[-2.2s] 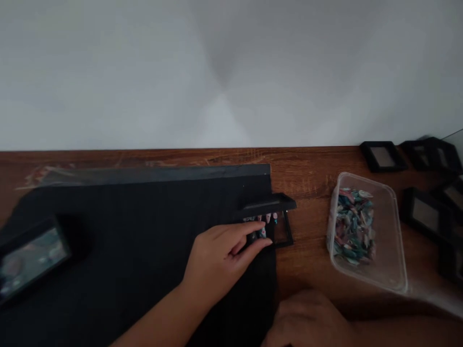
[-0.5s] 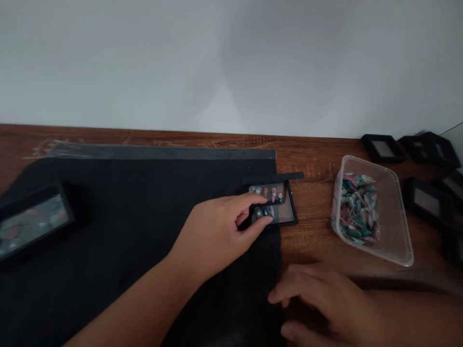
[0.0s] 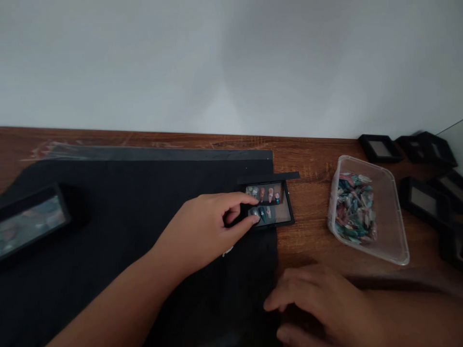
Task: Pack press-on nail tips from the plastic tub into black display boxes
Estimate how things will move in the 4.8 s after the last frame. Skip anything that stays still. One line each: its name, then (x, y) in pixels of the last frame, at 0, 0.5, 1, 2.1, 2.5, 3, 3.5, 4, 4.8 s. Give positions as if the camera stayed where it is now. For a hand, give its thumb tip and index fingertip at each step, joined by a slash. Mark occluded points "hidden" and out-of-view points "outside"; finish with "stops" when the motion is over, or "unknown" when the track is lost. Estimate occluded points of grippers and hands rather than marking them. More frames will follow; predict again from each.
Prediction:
left hand: (253, 215)/(254, 208) (251, 217)/(253, 213) (257, 218)/(256, 216) (259, 209)/(252, 213) (255, 215)/(251, 214) (259, 219)/(255, 221) (256, 219)/(252, 223) (254, 215)/(252, 213) (247, 209)/(252, 204)
right hand: (278, 338)/(265, 318) (276, 336)/(264, 319) (277, 341)/(261, 320) (280, 332)/(267, 332) (280, 335)/(264, 324) (278, 339)/(262, 325) (278, 334)/(269, 338) stops

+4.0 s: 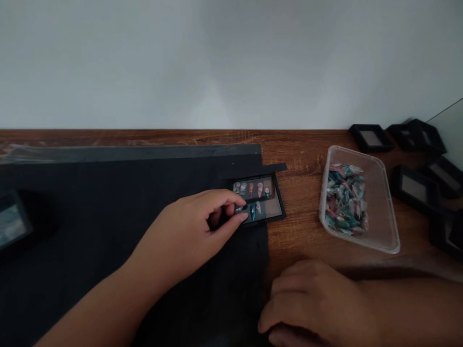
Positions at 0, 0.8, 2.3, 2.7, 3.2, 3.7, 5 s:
left hand: (242, 213)/(241, 211) (234, 206)/(241, 201) (253, 211)/(256, 202) (250, 213)/(255, 210) (249, 211)/(249, 204) (260, 218)/(263, 201) (231, 197)/(244, 188)
right hand: (267, 336)/(260, 337) (266, 340)/(260, 339) outside/(258, 336) outside/(259, 338) outside/(258, 336) outside/(260, 337) (308, 299)/(291, 279)

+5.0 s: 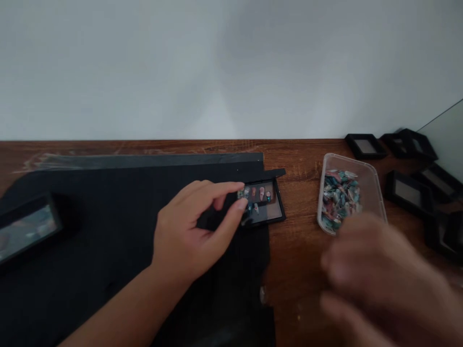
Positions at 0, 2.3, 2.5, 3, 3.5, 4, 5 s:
pale green nail tip: hidden (302, 319) (285, 287) (255, 207) hidden hidden (261, 210)
left hand: (236, 198)/(248, 191) outside/(304, 318) (295, 313)/(289, 279) (260, 208)/(255, 203) (267, 206)/(262, 200) (271, 204)/(267, 199) (260, 206)/(263, 200)

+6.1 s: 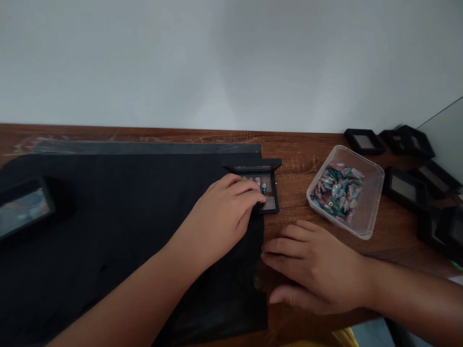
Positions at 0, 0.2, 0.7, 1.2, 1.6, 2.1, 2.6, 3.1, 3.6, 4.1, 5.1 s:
pale green nail tip: (262, 203) (264, 204) (285, 206) (280, 213) (279, 217) (269, 204) (266, 198) (260, 197) (264, 200) stops
left hand: (250, 199)/(264, 202) (254, 197)/(267, 199) (274, 222)/(281, 202) (276, 215)/(283, 215) (278, 220)/(284, 216) (277, 208)/(273, 201) (268, 202)/(262, 197) (267, 197)/(264, 190) (227, 177)/(228, 167) (227, 167)/(215, 138) (223, 184)/(227, 156)
right hand: (264, 302)/(261, 262) (265, 302)/(261, 260) (333, 288)/(292, 219) (311, 286)/(283, 218) (300, 279)/(280, 223) (303, 252)/(299, 216) (298, 250)/(309, 194) (298, 244)/(294, 203) (287, 269)/(297, 279) (273, 285)/(285, 277) (274, 273)/(284, 272)

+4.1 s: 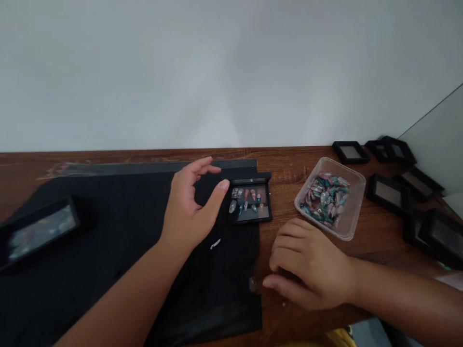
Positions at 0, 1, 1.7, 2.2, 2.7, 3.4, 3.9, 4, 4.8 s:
left hand: (224, 181)/(214, 158) (222, 196)/(224, 171) (229, 201)/(232, 174) (228, 199)/(233, 176) (229, 193)/(234, 178) (227, 202)/(240, 203) (243, 213)/(244, 178) (251, 221)/(245, 179) (253, 222)/(243, 180)
right hand: (262, 282)/(275, 278) (265, 274)/(275, 273) (265, 285)/(273, 280) (264, 285)/(270, 279) (265, 285)/(269, 279) (277, 269)/(265, 245) (278, 262)/(269, 244) (278, 263)/(268, 244) (276, 268)/(265, 248)

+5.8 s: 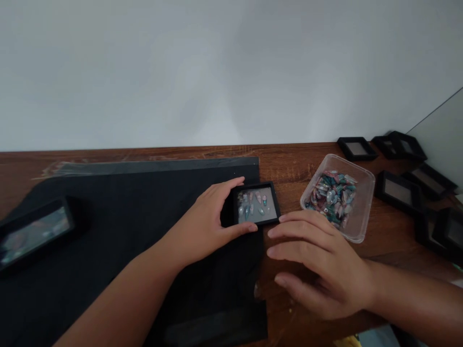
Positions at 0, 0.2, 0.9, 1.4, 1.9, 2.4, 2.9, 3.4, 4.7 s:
black hinged display box: (256, 205) (256, 206) (256, 206) (256, 206) (256, 206) (254, 208) (249, 212) (250, 211) (251, 217)
left hand: (257, 221)/(245, 179) (257, 222)/(245, 179) (257, 223)/(245, 178) (245, 230)/(241, 177) (243, 229)/(246, 184) (237, 218)/(243, 185) (230, 196)/(244, 185) (235, 194)/(242, 189) (234, 202)/(241, 189)
right hand: (283, 273)/(270, 258) (282, 273)/(269, 258) (286, 269)/(271, 251) (288, 269)/(273, 255) (281, 278)/(265, 261) (279, 277)/(262, 260) (276, 280)/(259, 247) (274, 277)/(255, 240) (273, 278)/(255, 247)

